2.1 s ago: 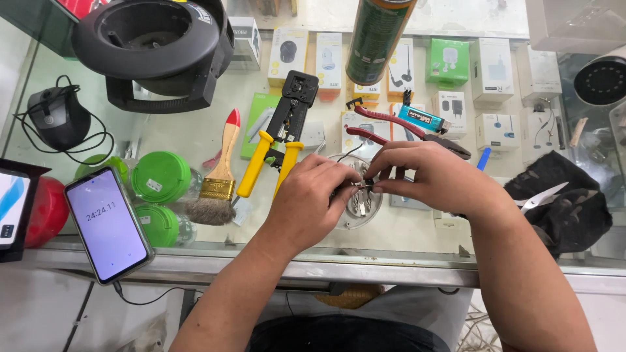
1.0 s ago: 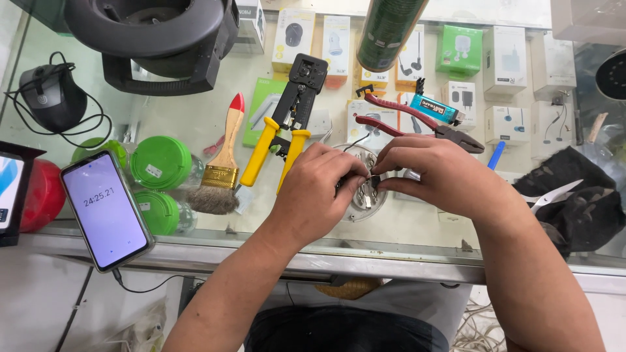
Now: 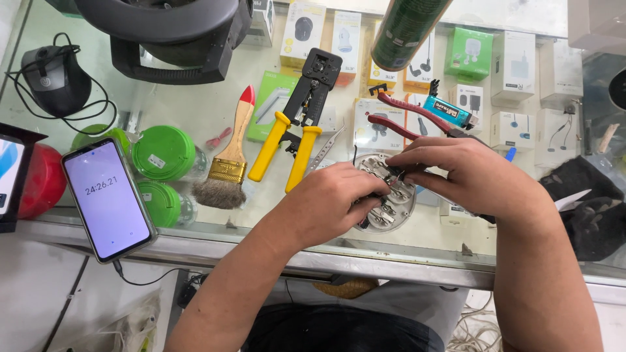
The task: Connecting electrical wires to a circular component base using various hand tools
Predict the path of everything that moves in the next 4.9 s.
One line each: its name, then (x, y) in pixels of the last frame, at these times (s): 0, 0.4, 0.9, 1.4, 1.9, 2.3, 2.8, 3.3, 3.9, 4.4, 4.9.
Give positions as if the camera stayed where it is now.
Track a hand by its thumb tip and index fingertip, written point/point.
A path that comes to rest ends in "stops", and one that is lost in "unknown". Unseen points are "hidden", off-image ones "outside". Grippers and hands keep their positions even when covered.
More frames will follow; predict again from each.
left hand: (377, 202)/(385, 193) (379, 201)/(387, 192) (391, 207)/(387, 189) (376, 181)/(380, 175) (376, 180)/(383, 177) (374, 180)/(380, 183) (378, 183)/(380, 179) (378, 182)/(379, 180) (380, 181)/(381, 179) stops
right hand: (406, 179)/(391, 167) (406, 177)/(389, 166) (404, 189)/(395, 182) (408, 175)/(401, 166) (396, 182)/(394, 178) (400, 179)/(390, 178) (399, 184)/(391, 180) (401, 182)/(391, 179) (404, 180)/(393, 179) (403, 191)/(402, 178) (401, 189)/(397, 182)

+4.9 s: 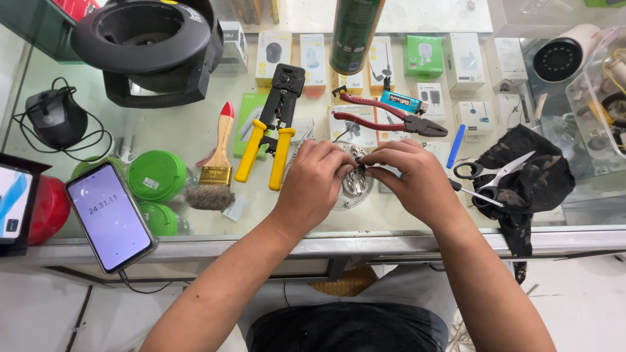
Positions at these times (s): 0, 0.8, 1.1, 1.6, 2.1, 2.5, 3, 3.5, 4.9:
round white socket base with wires: (342, 176) (346, 175) (348, 176) (345, 175) (344, 175) (344, 174) (344, 174) (349, 179) (360, 172)
left hand: (351, 165)/(352, 163) (352, 166)/(351, 164) (342, 155)/(352, 156) (334, 155)/(345, 155) (344, 175)/(345, 167) (350, 168)/(349, 166) (351, 168)/(348, 167) (355, 172)/(351, 170) (376, 193)/(374, 178)
right hand: (368, 167)/(364, 161) (367, 170)/(360, 165) (372, 167)/(369, 161) (372, 166)/(369, 163) (371, 166)/(371, 163) (373, 169)/(374, 165) (374, 169)/(373, 169) (379, 170)/(379, 165) (475, 224)/(467, 215)

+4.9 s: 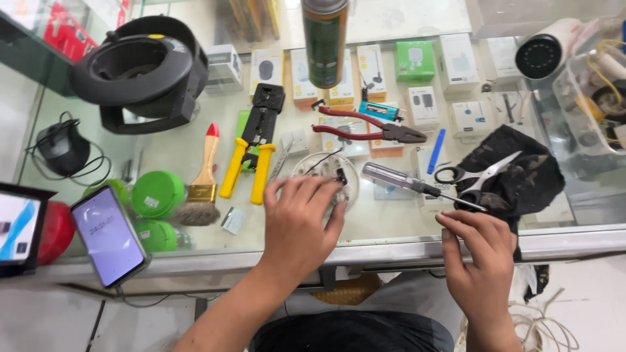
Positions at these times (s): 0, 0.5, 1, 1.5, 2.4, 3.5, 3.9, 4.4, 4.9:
left hand: (343, 202)/(341, 188) (340, 192)/(329, 174) (339, 183)/(334, 179) (336, 178)/(338, 179) (289, 198)/(290, 178) (302, 209)/(289, 179) (299, 212)/(282, 182) (310, 215)/(294, 178) (306, 211)/(296, 175)
right hand: (447, 227)/(438, 218) (374, 202)/(363, 182) (351, 181)/(342, 178) (347, 183)/(344, 180) (347, 182)/(344, 167) (345, 178)/(340, 177) (344, 190)/(338, 170) (342, 198)/(337, 182) (346, 186)/(336, 177)

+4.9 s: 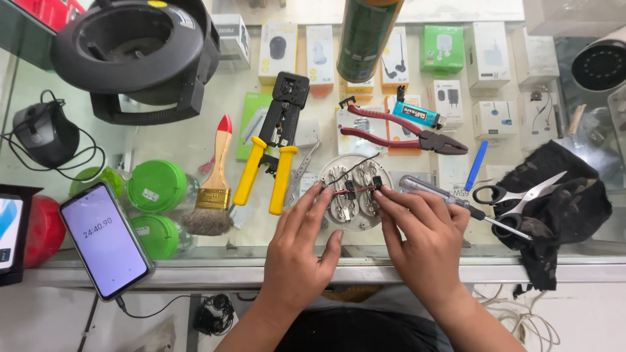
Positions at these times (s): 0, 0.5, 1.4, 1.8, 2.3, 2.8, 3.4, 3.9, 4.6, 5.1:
round white socket base with wires: (355, 192) (353, 191) (354, 197) (353, 198) (352, 198) (352, 198) (352, 198) (358, 204) (358, 206) (356, 191)
screwdriver with translucent handle: (465, 206) (465, 206) (465, 206) (465, 206) (465, 206) (465, 206) (495, 197) (405, 143) (400, 132) (390, 148)
left hand: (337, 231)/(331, 191) (348, 200)/(356, 185) (354, 201)/(360, 196) (335, 195)/(353, 184) (295, 254)/(299, 229) (280, 250)/(277, 220) (292, 257)/(292, 231) (442, 145)/(454, 95) (439, 127)/(444, 86) (411, 155)/(433, 118)
right hand: (384, 207)/(375, 196) (376, 205)/(375, 189) (378, 194)/(376, 197) (380, 198)/(379, 195) (387, 242)/(390, 216) (607, 209)/(612, 188) (472, 203)/(483, 173) (394, 177)/(409, 159) (386, 182)/(367, 149) (390, 180)/(408, 189)

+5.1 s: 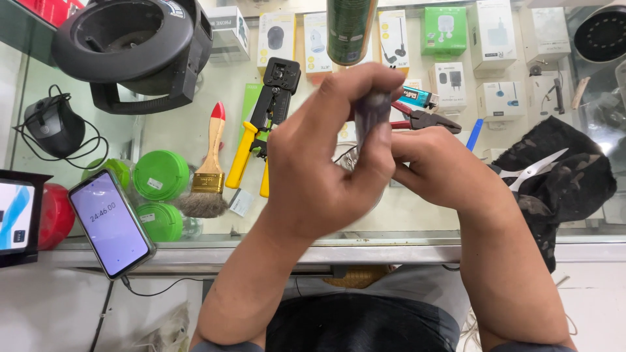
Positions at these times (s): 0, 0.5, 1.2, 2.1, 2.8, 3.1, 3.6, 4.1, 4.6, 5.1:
round white socket base with wires: (350, 176) hidden hidden (355, 172) (358, 192) (348, 189) stops
screwdriver with translucent handle: (371, 125) (372, 140) hidden (366, 151) (394, 177) (392, 163) (410, 170) (410, 190) (414, 188) (393, 194)
left hand: (373, 122)/(390, 83) (396, 121)/(411, 98) (394, 106)/(418, 71) (369, 59)/(387, 97) (396, 131)/(364, 120) (356, 87)/(371, 106) (366, 81)/(383, 126) (428, 143)/(395, 182) (393, 110)/(379, 169) (426, 159)/(373, 198)
right hand: (377, 160)/(395, 168) (375, 175)/(376, 173) (378, 175)/(369, 167) (384, 175)/(379, 166) (354, 228)/(386, 169) (352, 225)/(389, 170) stops

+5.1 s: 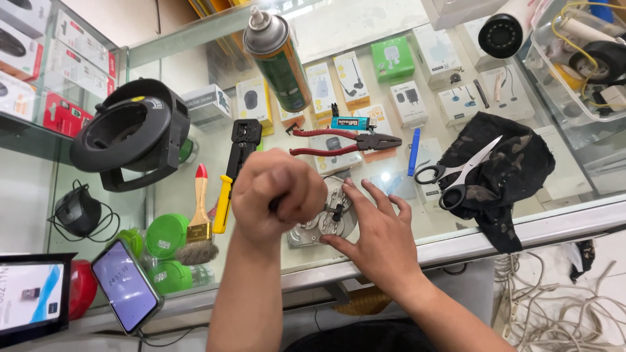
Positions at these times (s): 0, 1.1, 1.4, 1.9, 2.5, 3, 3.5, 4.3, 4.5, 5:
screwdriver with translucent handle: (289, 205) (321, 188) (299, 189) (304, 178) (269, 181) (277, 179) (285, 191) (280, 181) (294, 186) (289, 156)
left hand: (289, 176)/(283, 212) (315, 137)/(340, 150) (286, 160)/(305, 197) (291, 150)/(322, 164) (224, 148)/(282, 177) (241, 146)/(291, 176) (276, 166)/(292, 174) (286, 140)/(287, 185) (285, 126)/(318, 148) (281, 145)/(313, 157)

